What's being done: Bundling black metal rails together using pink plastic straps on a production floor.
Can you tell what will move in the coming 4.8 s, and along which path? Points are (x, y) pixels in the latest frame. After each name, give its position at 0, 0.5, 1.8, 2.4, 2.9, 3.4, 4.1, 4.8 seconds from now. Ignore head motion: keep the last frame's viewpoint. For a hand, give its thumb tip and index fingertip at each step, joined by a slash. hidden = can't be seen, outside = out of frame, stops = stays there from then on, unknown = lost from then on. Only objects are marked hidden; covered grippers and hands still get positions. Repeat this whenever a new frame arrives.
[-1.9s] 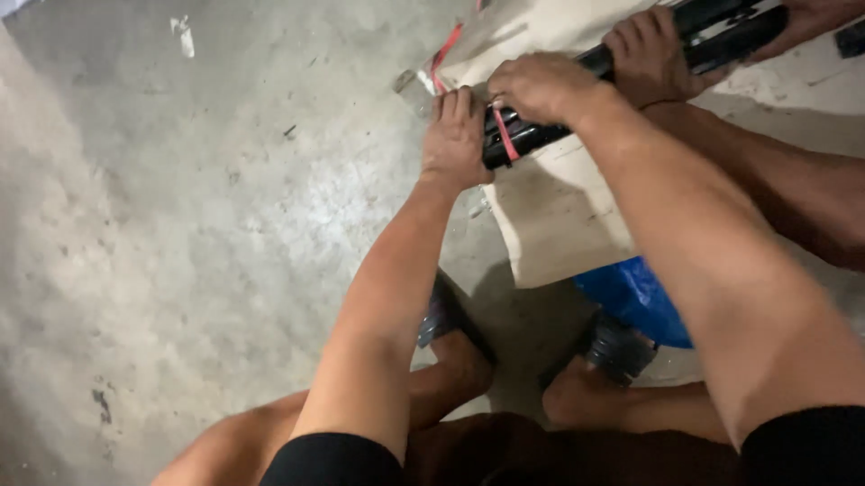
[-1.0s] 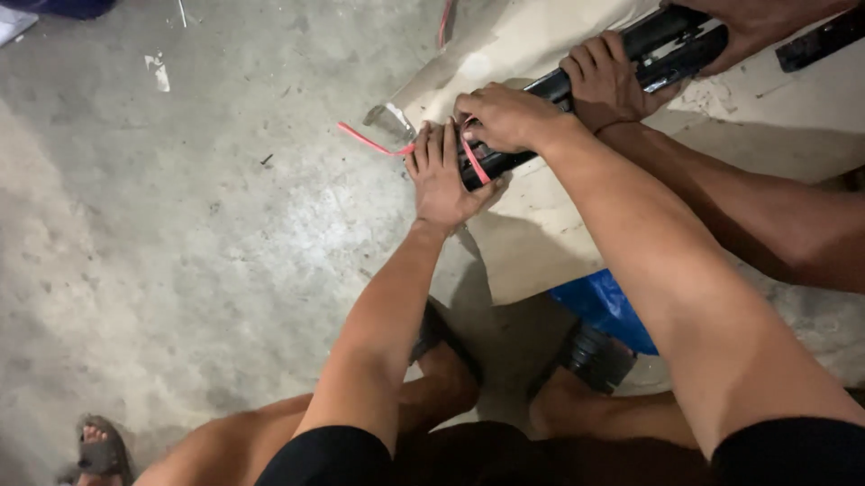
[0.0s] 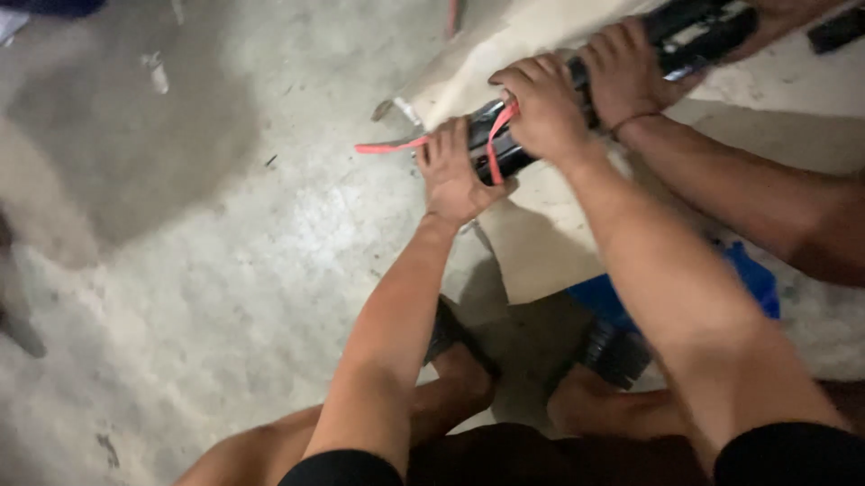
black metal rail bundle: (588, 92) (610, 124) (595, 132) (591, 124) (621, 120) (610, 127) (591, 112) (576, 126)
pink plastic strap: (492, 151) (492, 188) (474, 174) (484, 175) (514, 212) (514, 212) (497, 193) (481, 217)
left hand: (511, 188)/(460, 115) (515, 211)/(490, 120) (483, 119)/(481, 114) (499, 145)/(488, 143) (497, 192)/(496, 119) (493, 189)/(481, 131) (481, 173)/(466, 136) (468, 195)/(457, 143)
right hand: (505, 108)/(488, 89) (553, 175)/(575, 164) (546, 169)/(545, 181) (549, 164)/(550, 181) (546, 159)/(543, 174) (548, 160)/(549, 179) (494, 217)/(506, 195) (479, 223)/(471, 211)

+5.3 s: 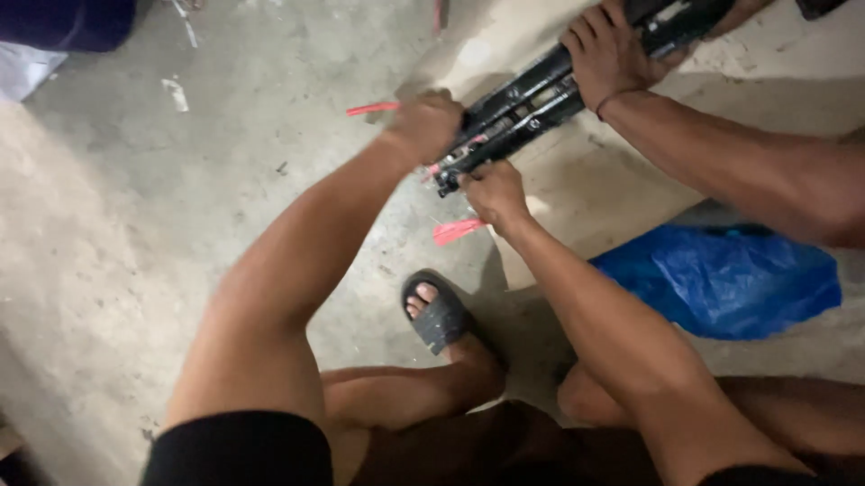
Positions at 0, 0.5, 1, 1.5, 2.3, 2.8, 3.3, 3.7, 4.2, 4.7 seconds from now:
black metal rail bundle: (568, 84) (568, 84) (568, 84) (568, 84) (546, 32) (557, 33) (557, 29) (552, 10) outside (535, 4)
pink plastic strap: (466, 216) (486, 213) (489, 205) (476, 157) (485, 161) (474, 162) (472, 162) (473, 146) (481, 135) (464, 123)
left hand: (449, 132)/(452, 123) (437, 102)/(442, 96) (442, 90)/(423, 98) (429, 69)/(422, 77) (426, 75)/(424, 81) (443, 65)/(454, 27) (434, 78)/(424, 69) (407, 76)/(408, 44) (474, 159)/(418, 71) (447, 139)/(430, 87)
right hand: (462, 180)/(466, 185) (486, 186)/(481, 200) (485, 168)/(485, 177) (471, 156)/(486, 162) (499, 66)/(483, 59) (509, 71)/(495, 64) (509, 73)/(492, 64) (508, 63)/(484, 56) (504, 160)/(500, 156) (461, 132)/(470, 126)

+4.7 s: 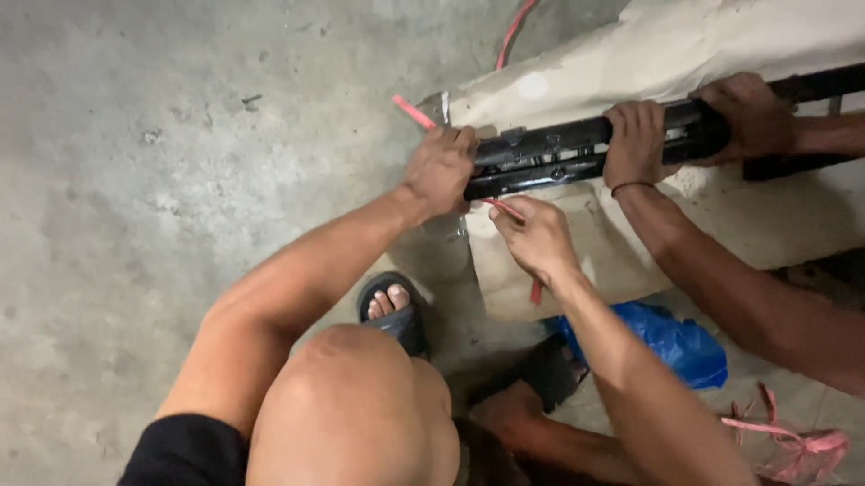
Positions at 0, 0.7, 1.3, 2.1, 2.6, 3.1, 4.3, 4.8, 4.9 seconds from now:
black metal rail bundle: (592, 149) (604, 177) stops
pink plastic strap: (497, 205) (487, 190) (483, 200) (483, 197) (485, 205) (486, 210) (480, 221) (469, 201) (467, 200)
left hand: (463, 203)/(474, 154) (478, 166)/(478, 152) (478, 163)/(487, 140) (477, 159)/(479, 143) (483, 177)/(478, 152) (484, 162)/(500, 126) (479, 185)/(481, 179) (468, 156)/(472, 159) (464, 158)/(469, 161)
right hand: (492, 212)/(497, 208) (497, 147)/(500, 141) (496, 123)/(496, 117) (486, 138)/(485, 128) (491, 128)/(491, 122) (502, 126)/(500, 119) (504, 125)/(506, 122) (520, 116)/(519, 114) (523, 134)/(520, 119)

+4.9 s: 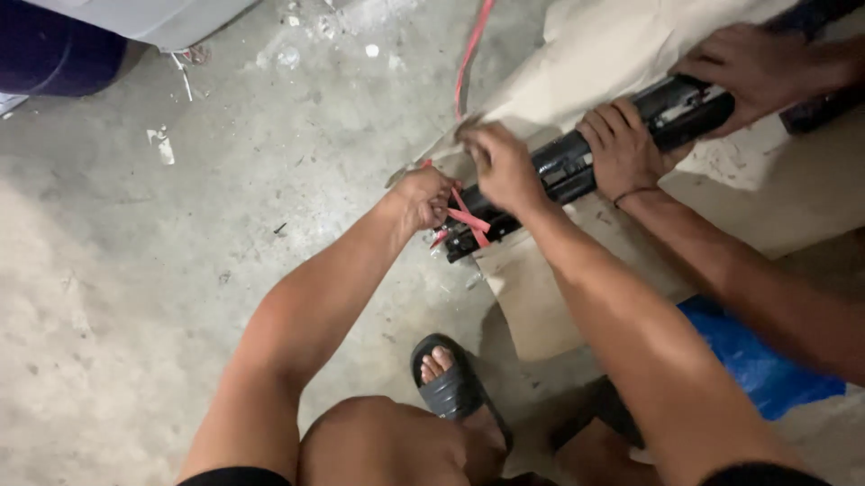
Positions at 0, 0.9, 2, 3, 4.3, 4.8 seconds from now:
pink plastic strap: (469, 219) (467, 220) (475, 210) (472, 201) (469, 198) (460, 191)
left hand: (452, 182)/(456, 184) (456, 177)/(451, 182) (450, 194)/(443, 192) (438, 186)/(428, 187) (431, 219)/(455, 183) (453, 186)/(428, 142)
right hand: (475, 151)/(466, 139) (460, 187)/(470, 183) (444, 126)/(469, 142) (495, 130)/(518, 154) (489, 142)/(513, 161) (498, 180)/(504, 147)

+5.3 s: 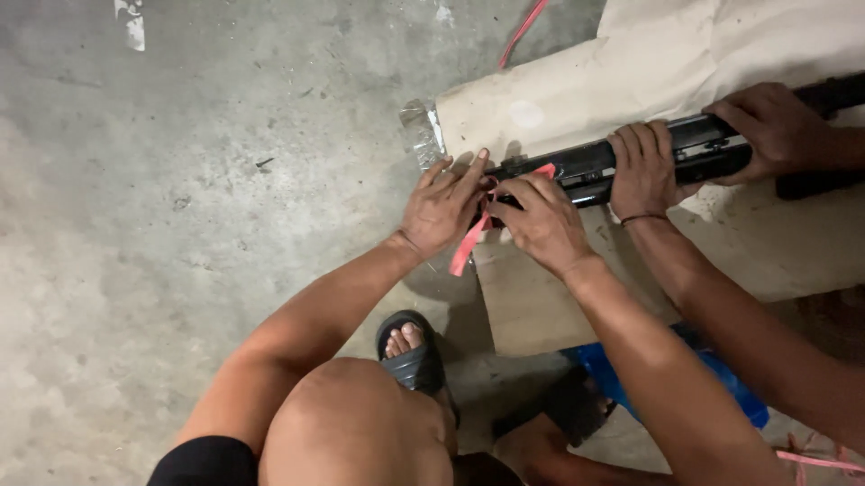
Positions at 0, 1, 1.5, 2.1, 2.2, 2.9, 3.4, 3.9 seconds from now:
pink plastic strap: (484, 219) (483, 206) (483, 209) (489, 209) (486, 209) (462, 211) stops
left hand: (480, 198)/(483, 153) (478, 201)/(480, 158) (471, 205)/(482, 188) (456, 216)/(478, 194) (456, 219)/(478, 197) (326, 228)/(305, 198) (275, 262)/(246, 251) (280, 234)/(265, 215)
right hand: (503, 214)/(489, 203) (489, 200)/(492, 189) (493, 192)/(493, 180) (514, 160)/(524, 156) (513, 146)/(525, 145) (513, 228)/(522, 206) (478, 291)/(477, 268) (576, 362)/(613, 321)

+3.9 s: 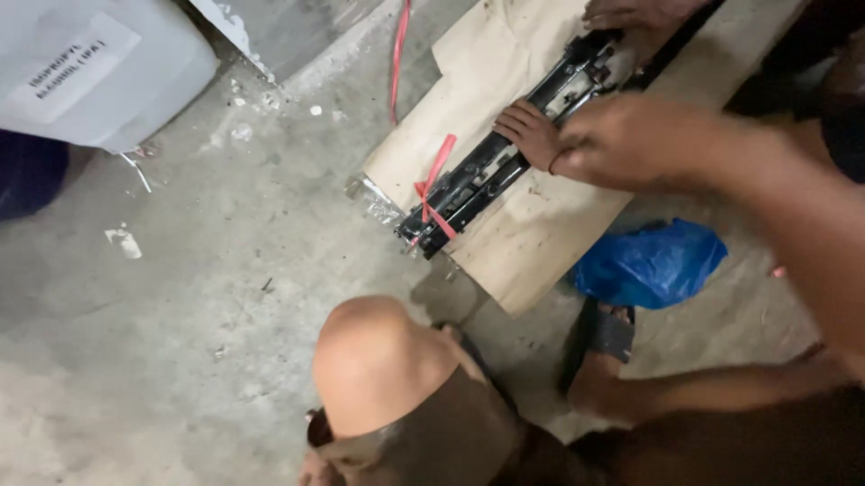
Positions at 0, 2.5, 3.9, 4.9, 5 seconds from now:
pink plastic strap: (399, 54) (365, 247) (356, 144) stops
frayed pink plastic strap: hidden hidden (844, 374) (765, 202) (750, 211)
left hand: (315, 316)/(294, 310) (336, 250)/(327, 241) unknown
right hand: (563, 175)/(567, 146) (676, 280)/(656, 246) (782, 354)/(784, 344) (772, 137)/(731, 155) (747, 152)/(715, 159)

